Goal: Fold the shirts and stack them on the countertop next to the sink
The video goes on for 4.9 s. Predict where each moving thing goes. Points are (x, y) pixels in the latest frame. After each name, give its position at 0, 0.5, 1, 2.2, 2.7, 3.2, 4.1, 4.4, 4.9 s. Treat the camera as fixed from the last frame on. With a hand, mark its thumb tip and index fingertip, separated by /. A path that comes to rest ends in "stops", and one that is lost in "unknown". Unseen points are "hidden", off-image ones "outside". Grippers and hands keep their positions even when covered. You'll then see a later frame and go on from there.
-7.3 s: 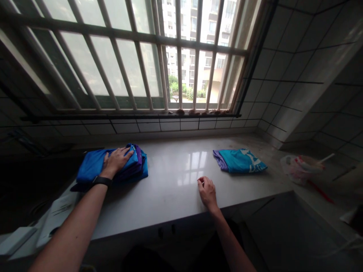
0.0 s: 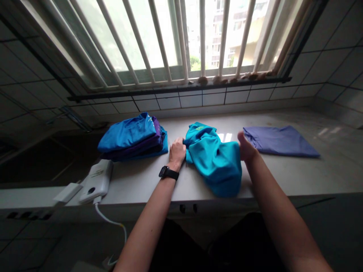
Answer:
turquoise T-shirt: (214, 159) (213, 162) (203, 184) (211, 181) (211, 175) (209, 171) (209, 172) (210, 177) (210, 175)
left hand: (181, 144)/(186, 142) (187, 138)/(191, 139) (193, 140)/(193, 140) (199, 148)/(195, 134) (191, 175)/(199, 162) (181, 147)/(187, 145) (180, 139)/(179, 136) (186, 145)/(184, 143) (184, 145)/(182, 139)
right hand: (230, 133)/(224, 146) (209, 150)/(206, 143) (205, 156)/(197, 148) (211, 145)/(209, 145) (223, 124)/(218, 130) unknown

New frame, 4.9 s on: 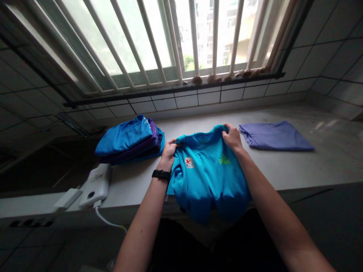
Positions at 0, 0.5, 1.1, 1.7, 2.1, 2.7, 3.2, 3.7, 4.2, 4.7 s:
turquoise T-shirt: (208, 174) (207, 176) (199, 177) (199, 178) (206, 177) (209, 178) (209, 182) (205, 179) stops
left hand: (182, 145)/(179, 140) (182, 141)/(182, 138) (165, 141)/(167, 133) (199, 152)/(198, 143) (200, 152)/(198, 143) (201, 154)/(199, 143) (204, 168)/(204, 156) (148, 162)/(150, 165) (133, 163)/(137, 162) (175, 156)/(175, 153)
right hand: (221, 129)/(218, 130) (218, 141)/(210, 136) (219, 140)/(217, 137) (210, 139)/(215, 146) (244, 150)/(245, 148) (206, 146)/(210, 136) (212, 147)/(214, 138) stops

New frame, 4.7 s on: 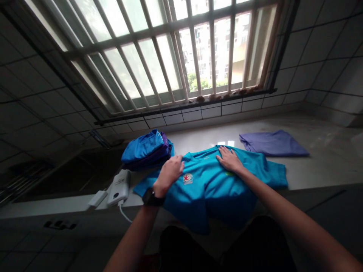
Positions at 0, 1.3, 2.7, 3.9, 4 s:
left hand: (183, 163)/(183, 160) (198, 157)/(193, 149) (195, 155)/(194, 152) stops

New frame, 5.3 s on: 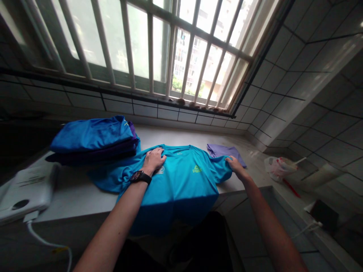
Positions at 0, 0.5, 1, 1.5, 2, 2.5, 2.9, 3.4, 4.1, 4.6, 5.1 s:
left hand: (163, 155)/(164, 151) (163, 156)/(164, 151) (163, 156)/(165, 151) (163, 156)/(164, 151) (164, 157)/(164, 152) (163, 158)/(164, 156) (162, 158)/(163, 150) (163, 159)/(163, 154) (115, 175)/(98, 176) unknown
right hand: (225, 158)/(224, 160) (195, 170)/(192, 165) (194, 171)/(191, 164) (194, 170)/(191, 163) (189, 164)/(190, 156) (189, 163)/(190, 156) (189, 163)/(192, 155) (189, 163)/(191, 155) (194, 166)/(192, 163) stops

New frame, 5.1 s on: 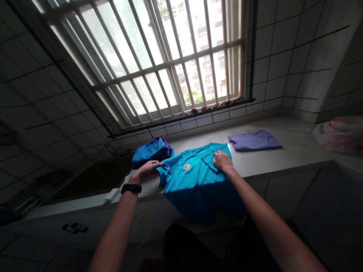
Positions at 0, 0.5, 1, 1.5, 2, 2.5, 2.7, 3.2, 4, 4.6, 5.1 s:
turquoise T-shirt: (199, 179) (204, 180) (205, 180) (206, 177) (205, 178) (204, 178) (199, 171) (199, 179) (200, 177) (200, 180) (203, 175)
left hand: (165, 163)/(162, 165) (192, 174)/(193, 166) (195, 165)/(194, 158) (195, 165)/(194, 158) (194, 164)/(193, 159) (186, 154)/(185, 154) (179, 139)/(181, 137) (170, 191)/(176, 187) (175, 178)/(180, 175) (172, 200)/(177, 198) (179, 178)/(185, 177)
right hand: (215, 158)/(214, 157) (214, 158)/(214, 157) (215, 158)/(214, 157) (215, 158)/(212, 157) (215, 157)/(213, 155) (212, 151)/(212, 147) (208, 134)/(206, 133) (225, 174)/(223, 174) (222, 168)/(221, 167) (236, 190)/(234, 189) (237, 179)/(231, 176)

